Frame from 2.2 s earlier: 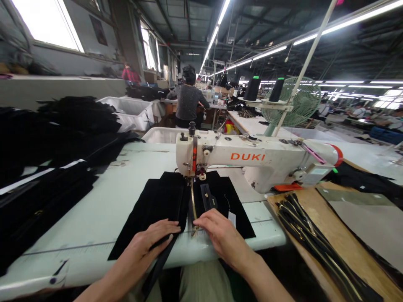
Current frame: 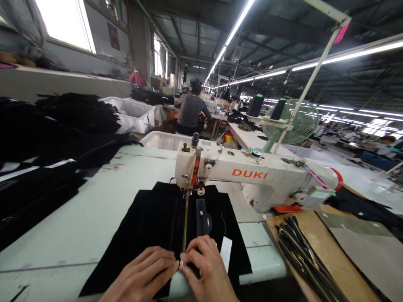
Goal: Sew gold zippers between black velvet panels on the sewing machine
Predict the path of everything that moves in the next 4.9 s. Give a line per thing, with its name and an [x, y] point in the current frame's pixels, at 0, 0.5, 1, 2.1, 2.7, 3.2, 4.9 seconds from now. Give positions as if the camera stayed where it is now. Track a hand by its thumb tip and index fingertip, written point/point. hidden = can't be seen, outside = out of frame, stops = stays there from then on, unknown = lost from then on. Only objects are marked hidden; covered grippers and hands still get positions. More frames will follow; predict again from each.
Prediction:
black velvet panels with gold zipper: [183, 235] [181, 221] [180, 212] [174, 194] [173, 193] [174, 189] [173, 188]

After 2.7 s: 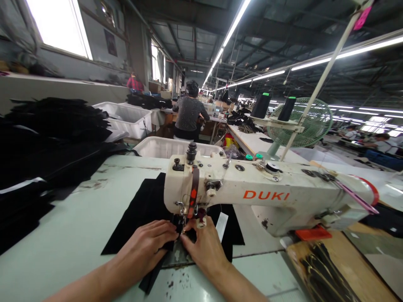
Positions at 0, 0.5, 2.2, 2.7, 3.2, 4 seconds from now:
black velvet panels with gold zipper: [167, 217] [168, 213] [167, 211] [164, 209] [163, 207] [159, 196]
left hand: [161, 243]/[180, 241] [174, 237]/[183, 237] [167, 237]/[187, 237] [167, 235]/[185, 234] [165, 231]/[183, 229] [157, 219]/[168, 202]
right hand: [185, 236]/[183, 230] [190, 230]/[188, 219] [193, 233]/[181, 227] unknown

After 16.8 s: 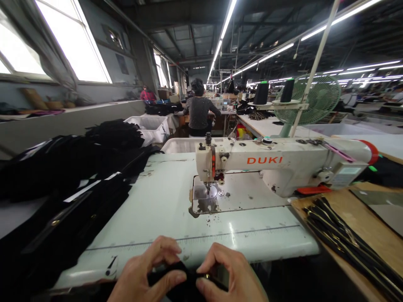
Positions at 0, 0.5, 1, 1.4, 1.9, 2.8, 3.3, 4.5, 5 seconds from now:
black velvet panels with gold zipper: [188, 284] [185, 286] [191, 298] outside outside [185, 298] [181, 295] [178, 290] [178, 297]
right hand: [204, 288]/[202, 278] [204, 286]/[202, 281] [208, 301]/[201, 279] outside/[202, 297] outside/[194, 295] [200, 283]/[193, 277] [198, 279]/[197, 280] [197, 283]/[192, 283] [196, 287]/[191, 285]

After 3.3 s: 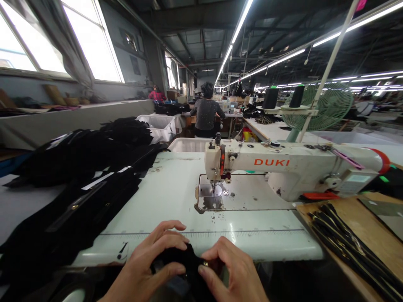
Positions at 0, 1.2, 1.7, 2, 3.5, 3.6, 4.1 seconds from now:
black velvet panels with gold zipper: [190, 279] [188, 274] [188, 280] [191, 279] [198, 254] [195, 241] [182, 227]
left hand: [181, 260]/[183, 253] [188, 249]/[174, 252] [184, 251]/[176, 250] [186, 250]/[179, 253] [165, 216]/[158, 217] [173, 193]/[167, 194] [173, 236]/[182, 215]
right hand: [205, 267]/[204, 268] [205, 271]/[200, 270] [204, 274]/[199, 271] [204, 274]/[200, 267] [214, 208]/[206, 210] [206, 190]/[198, 189] [190, 229]/[184, 216]

